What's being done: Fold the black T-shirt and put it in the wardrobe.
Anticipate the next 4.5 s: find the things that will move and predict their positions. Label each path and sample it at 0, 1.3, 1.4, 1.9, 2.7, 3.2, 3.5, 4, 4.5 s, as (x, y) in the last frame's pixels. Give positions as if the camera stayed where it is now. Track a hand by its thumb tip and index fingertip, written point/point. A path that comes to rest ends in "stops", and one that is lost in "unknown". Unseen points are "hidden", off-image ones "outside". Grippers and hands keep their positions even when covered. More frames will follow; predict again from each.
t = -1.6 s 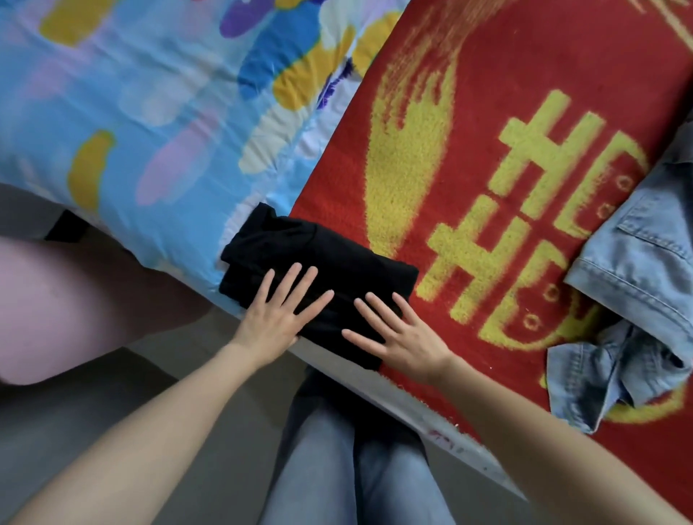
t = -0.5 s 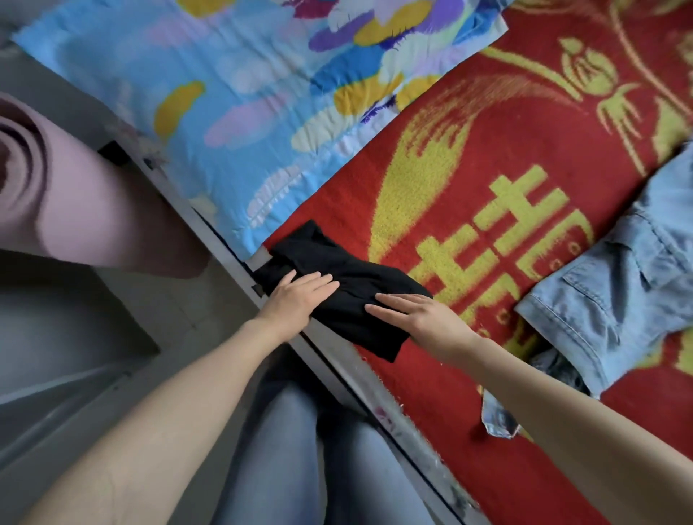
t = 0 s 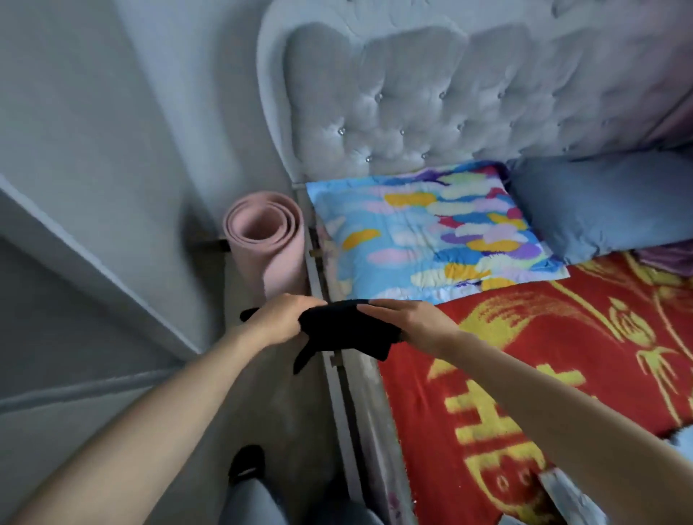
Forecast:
black T-shirt: (341, 327) hidden hidden hidden hidden hidden outside outside outside

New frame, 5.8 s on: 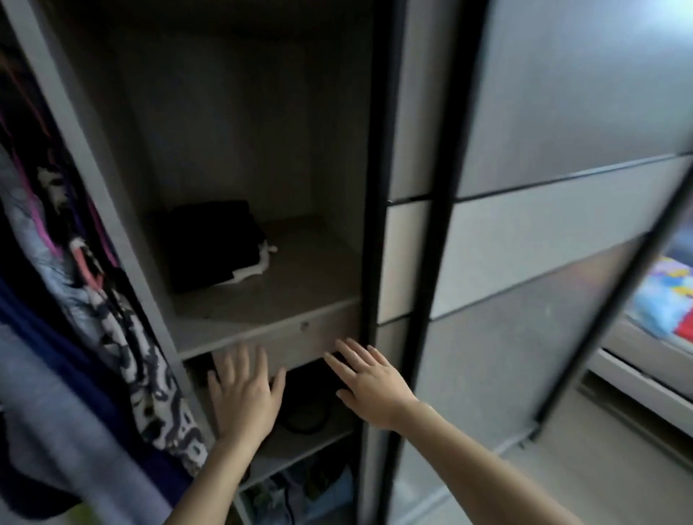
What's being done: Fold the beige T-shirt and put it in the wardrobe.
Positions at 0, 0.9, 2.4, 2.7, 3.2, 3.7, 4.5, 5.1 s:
left hand: (284, 371)/(260, 344) outside unknown

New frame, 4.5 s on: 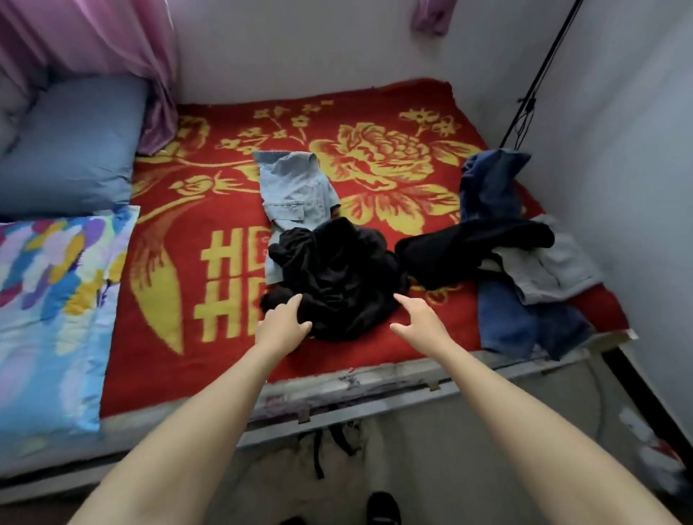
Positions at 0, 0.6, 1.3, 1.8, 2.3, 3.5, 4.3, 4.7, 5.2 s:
beige printed sleeveless T-shirt: (314, 471) (314, 471) (319, 468) (326, 484) (358, 496) (181, 298) (207, 304) (213, 306) (190, 303)
left hand: (308, 318)/(297, 290) (265, 478)/(256, 451) (318, 483)/(311, 454) (334, 500)/(322, 451) (348, 456)/(345, 455) (146, 319)/(140, 304) (161, 280)/(152, 273) (172, 279)/(162, 285) (138, 269)/(131, 271)
right hand: (391, 324)/(395, 293) (357, 482)/(360, 454) (351, 464)/(348, 442) (350, 469)/(351, 467) (346, 433)/(351, 433) (215, 297)/(219, 286) (218, 255)/(218, 245) (214, 251)/(212, 232) (214, 250)/(217, 249)

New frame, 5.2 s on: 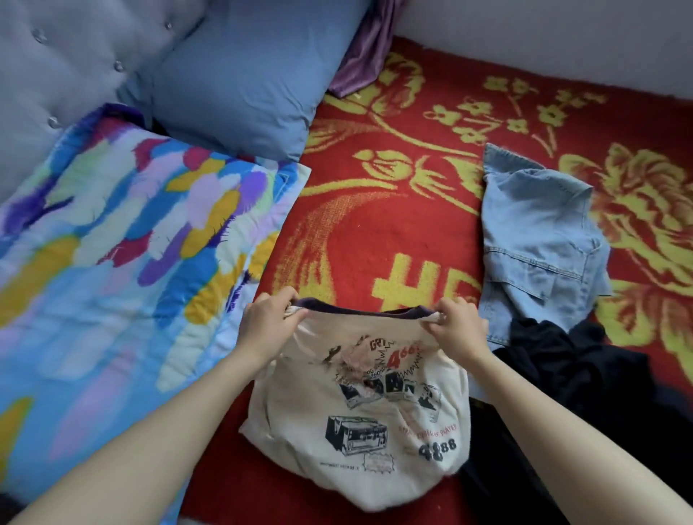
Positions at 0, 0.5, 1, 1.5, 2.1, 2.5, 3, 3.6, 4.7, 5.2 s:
beige printed sleeveless T-shirt: (363, 398) outside hidden hidden hidden (316, 301) (328, 341) (328, 341) (334, 362) (334, 378)
left hand: (308, 307)/(297, 306) outside/(106, 400) unknown
right hand: (424, 316)/(432, 319) (682, 364)/outside unknown

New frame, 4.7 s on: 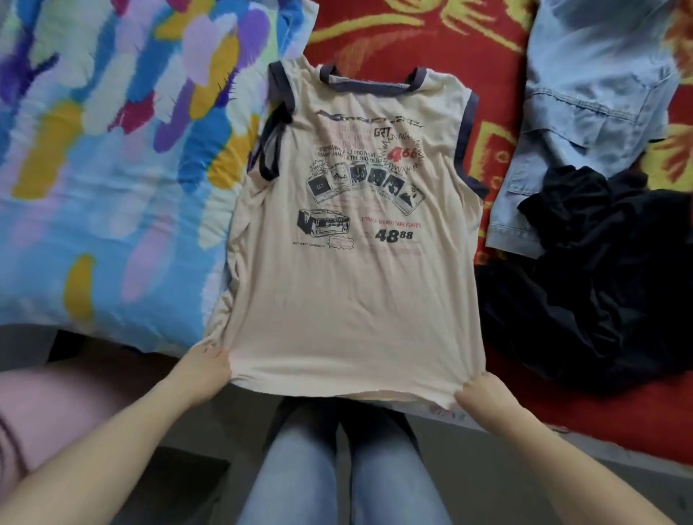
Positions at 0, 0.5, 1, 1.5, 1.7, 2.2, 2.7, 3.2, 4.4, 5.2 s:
beige printed sleeveless T-shirt: (357, 238) (357, 258) (357, 258) (357, 258) (357, 258) (357, 257) (357, 256) (353, 313) (356, 290) (351, 329)
left hand: (200, 389)/(207, 369) (294, 254)/(293, 228) (308, 123)/(298, 89) (326, 93)/(323, 66) (336, 103)/(340, 75) (299, 71)/(300, 61) (293, 68)/(283, 69) (273, 249)/(280, 242) (262, 153)/(258, 154) (227, 349)/(243, 334)
right hand: (497, 435)/(484, 413) (426, 263)/(448, 256) (439, 143)/(441, 137) (420, 101)/(422, 74) (418, 99)/(425, 81) (444, 99)/(447, 91) (475, 102)/(481, 96) (464, 287)/(461, 271) (480, 189)/(494, 180) (460, 385)/(455, 378)

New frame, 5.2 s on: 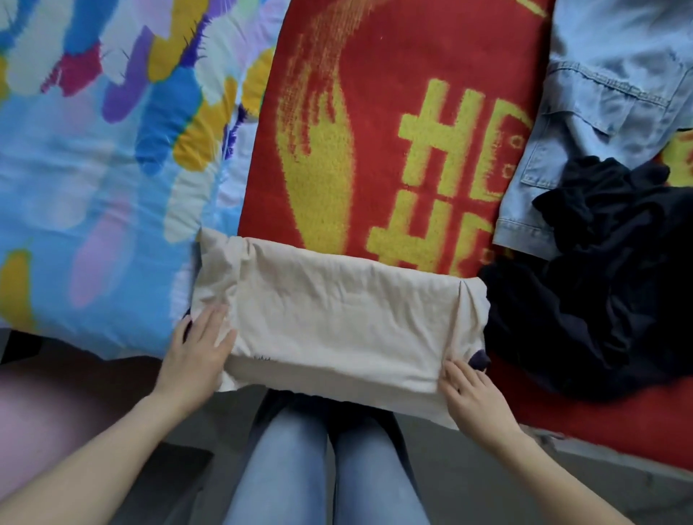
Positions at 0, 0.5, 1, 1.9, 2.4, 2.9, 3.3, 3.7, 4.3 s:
beige printed sleeveless T-shirt: (341, 325) (342, 326) (358, 256) (339, 320) (339, 320) (334, 323) (258, 314) (258, 314) (256, 309)
left hand: (202, 359)/(221, 340) (257, 264)/(270, 219) (231, 183)/(229, 179) (301, 312)/(295, 263) (305, 338)/(294, 291) (283, 362)/(262, 321) (127, 341)/(71, 339) (262, 370)/(264, 297) (252, 385)/(256, 316)
right hand: (460, 396)/(453, 386) (457, 298)/(458, 258) (504, 236)/(527, 243) (411, 332)/(423, 290) (441, 322)/(458, 289) (423, 324)/(441, 323) (250, 263)/(266, 244) (321, 380)/(300, 320) (324, 326)/(300, 319)

